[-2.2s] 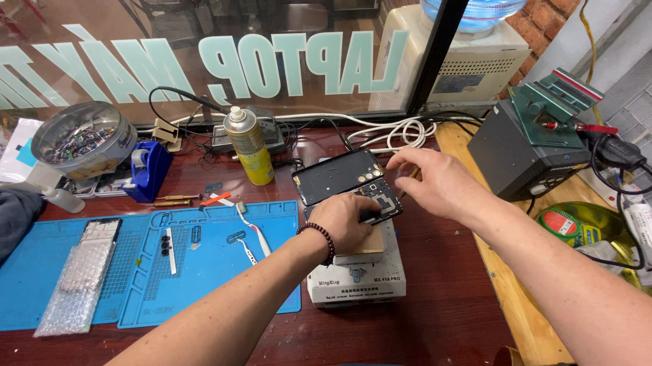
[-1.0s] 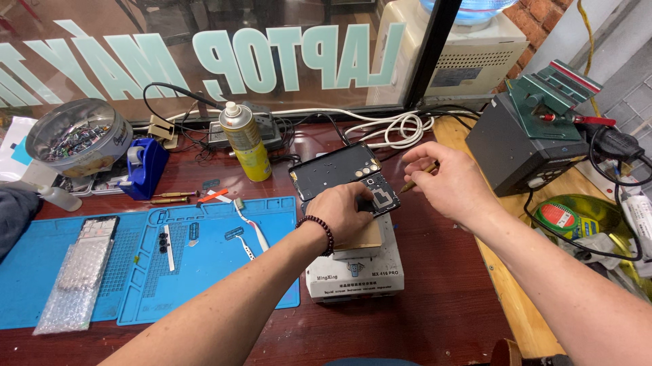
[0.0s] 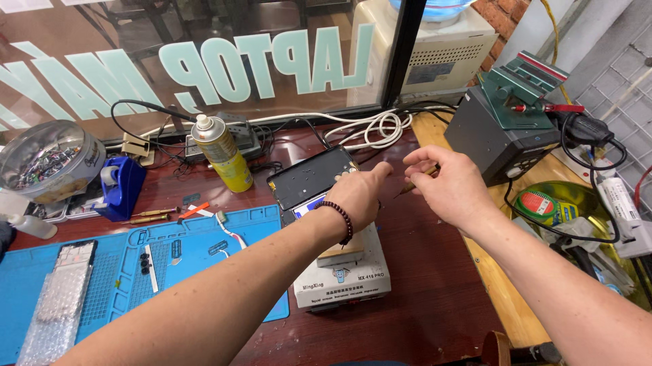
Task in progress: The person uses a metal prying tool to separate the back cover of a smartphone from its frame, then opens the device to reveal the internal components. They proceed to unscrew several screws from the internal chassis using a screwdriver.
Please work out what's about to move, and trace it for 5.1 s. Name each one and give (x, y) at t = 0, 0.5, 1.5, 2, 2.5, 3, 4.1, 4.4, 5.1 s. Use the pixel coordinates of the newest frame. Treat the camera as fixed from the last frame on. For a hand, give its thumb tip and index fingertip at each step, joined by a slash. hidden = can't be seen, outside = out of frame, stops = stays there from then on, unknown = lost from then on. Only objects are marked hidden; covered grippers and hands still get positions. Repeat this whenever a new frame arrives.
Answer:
gold precision screwdriver: (417, 182) (428, 182) (419, 181) (413, 180) (401, 182) (402, 182) (389, 178) (388, 178) (381, 174)
left hand: (373, 200)/(384, 172) (383, 200)/(390, 194) (374, 202)/(379, 191) (353, 213)/(350, 199) (343, 233)/(344, 214) (341, 234)/(345, 217) (342, 234)/(345, 215) (342, 234)/(345, 216) (354, 210)/(344, 205)
right hand: (411, 171)/(406, 163) (419, 173)/(415, 165) (411, 175)/(407, 167) (405, 173)/(402, 163) (395, 175)/(391, 167) (397, 175)/(392, 166) (382, 183)/(371, 168) (388, 175)/(371, 166) (373, 177)/(366, 156)

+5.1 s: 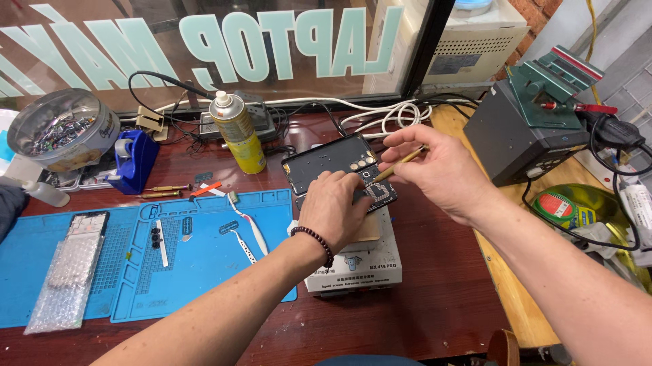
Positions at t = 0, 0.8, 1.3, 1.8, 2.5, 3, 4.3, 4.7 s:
gold precision screwdriver: (399, 165) (425, 174) (423, 177) (415, 174) (409, 176) (409, 177) (410, 175) (426, 167)
left hand: (369, 200)/(358, 194) (348, 207)/(348, 191) (352, 221)/(356, 197) (354, 221)/(357, 196) (356, 222)/(358, 197) (355, 221)/(357, 198) (354, 220)/(360, 198) (370, 206)/(376, 188)
right hand: (391, 167)/(385, 146) (422, 172)/(417, 156) (422, 176)/(416, 161) (404, 180)/(401, 165) (401, 168)/(392, 163) (408, 172)/(390, 159) (413, 174)/(391, 164) (421, 165)/(412, 156)

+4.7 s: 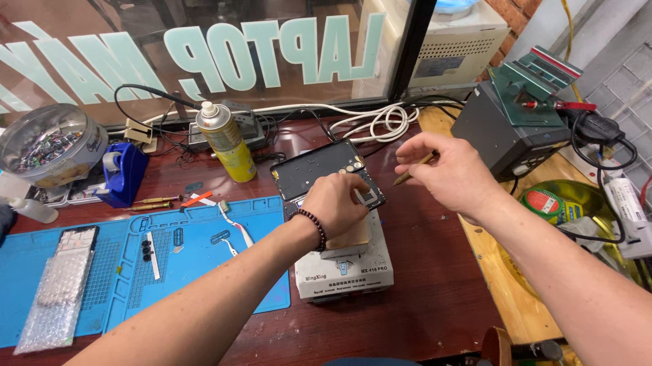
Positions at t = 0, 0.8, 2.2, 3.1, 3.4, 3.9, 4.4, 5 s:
gold precision screwdriver: (414, 169) (425, 182) (397, 212) (430, 217) (411, 202) (405, 203) (411, 225) (391, 159)
left hand: (360, 209)/(366, 191) (378, 197)/(383, 174) (362, 163)/(359, 161) (269, 199)/(269, 196) (286, 193)/(297, 196) (294, 188)/(297, 189) (303, 183)/(300, 180) (297, 199)/(301, 202)
right hand: (408, 167)/(400, 158) (417, 179)/(410, 168) (369, 154)/(358, 177) (394, 172)/(392, 185) (374, 159)/(374, 174) (371, 163)/(371, 173) (384, 177)/(382, 190) (392, 118)/(387, 129)

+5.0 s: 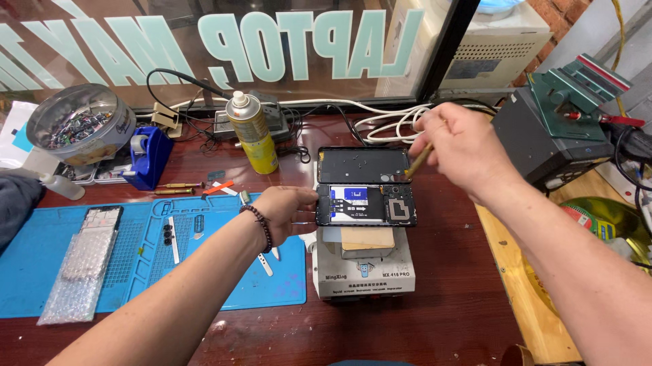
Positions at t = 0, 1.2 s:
gold precision screwdriver: (419, 162) (341, 181)
left hand: (317, 195)/(321, 199) (331, 198)/(328, 196)
right hand: (424, 120)/(416, 130) (338, 167)/(341, 161)

